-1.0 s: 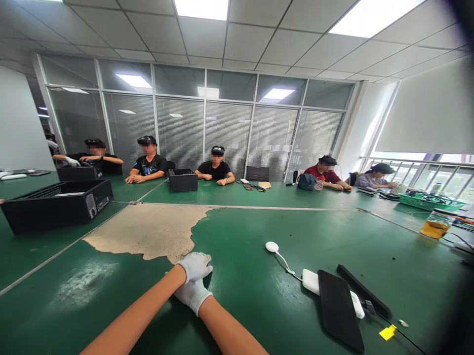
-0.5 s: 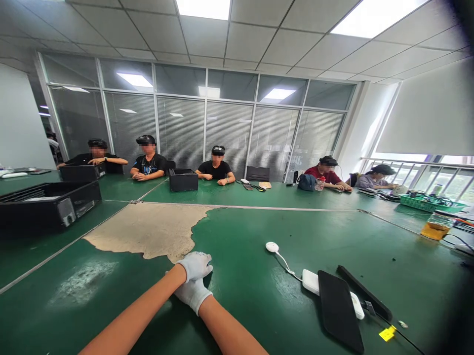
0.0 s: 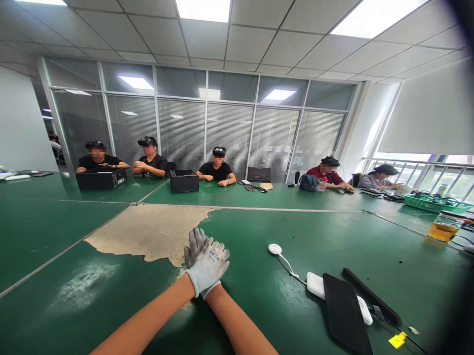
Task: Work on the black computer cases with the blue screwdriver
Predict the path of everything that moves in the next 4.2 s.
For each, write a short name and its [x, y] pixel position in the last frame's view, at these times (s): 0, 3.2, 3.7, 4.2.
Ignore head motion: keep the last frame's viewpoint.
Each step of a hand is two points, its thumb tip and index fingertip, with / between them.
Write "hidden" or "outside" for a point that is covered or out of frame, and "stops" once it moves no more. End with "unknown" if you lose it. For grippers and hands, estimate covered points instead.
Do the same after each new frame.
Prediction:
black open computer case: [184, 182] [184, 182] [204, 207] [210, 179]

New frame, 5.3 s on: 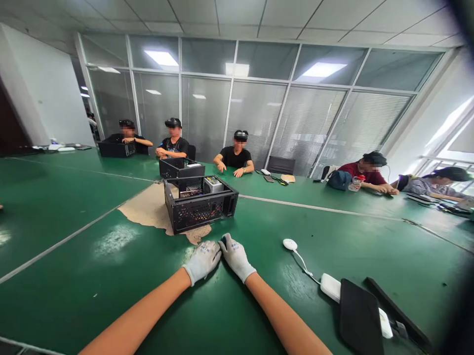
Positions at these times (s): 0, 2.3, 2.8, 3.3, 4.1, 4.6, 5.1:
black open computer case: [201, 202] [226, 251] [146, 232] [11, 201] [11, 201] hidden hidden
left hand: [219, 253]/[218, 250] [212, 221]/[209, 222] unknown
right hand: [221, 243]/[223, 242] [239, 212]/[235, 214] unknown

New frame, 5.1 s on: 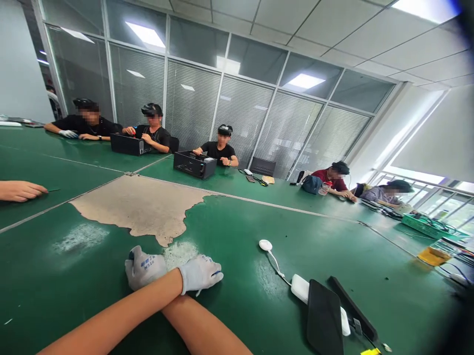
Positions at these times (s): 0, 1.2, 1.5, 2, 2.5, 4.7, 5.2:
black open computer case: [195, 165] [195, 165] [195, 165] [195, 165] [195, 165] [195, 165] [224, 189]
right hand: [127, 265]/[131, 256] [128, 267]/[128, 257] [124, 267]/[126, 259] [124, 267]/[125, 259] [123, 269]/[124, 261] [118, 268]/[127, 263] [216, 196]/[226, 184]

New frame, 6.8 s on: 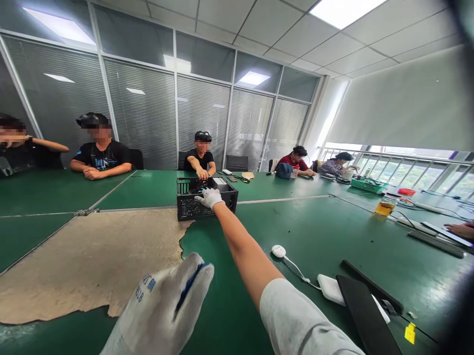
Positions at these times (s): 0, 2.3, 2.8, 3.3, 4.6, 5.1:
right hand: [195, 197]/[204, 195] [194, 198]/[200, 192] [192, 204]/[200, 198] [194, 211]/[201, 203] [195, 199]/[201, 195] [199, 198]/[201, 197]

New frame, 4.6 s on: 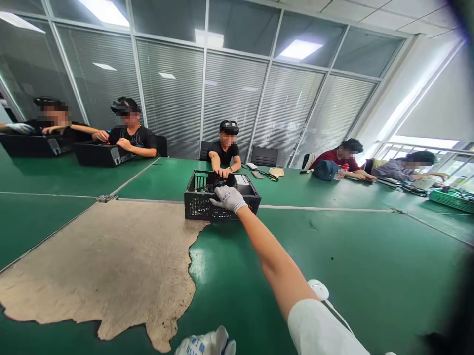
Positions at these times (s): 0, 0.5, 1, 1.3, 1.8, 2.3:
black open computer case: [221, 197] [223, 204] stops
right hand: [210, 199]/[218, 193] [215, 198]/[218, 196] [217, 201]/[217, 204] [215, 197]/[215, 198] stops

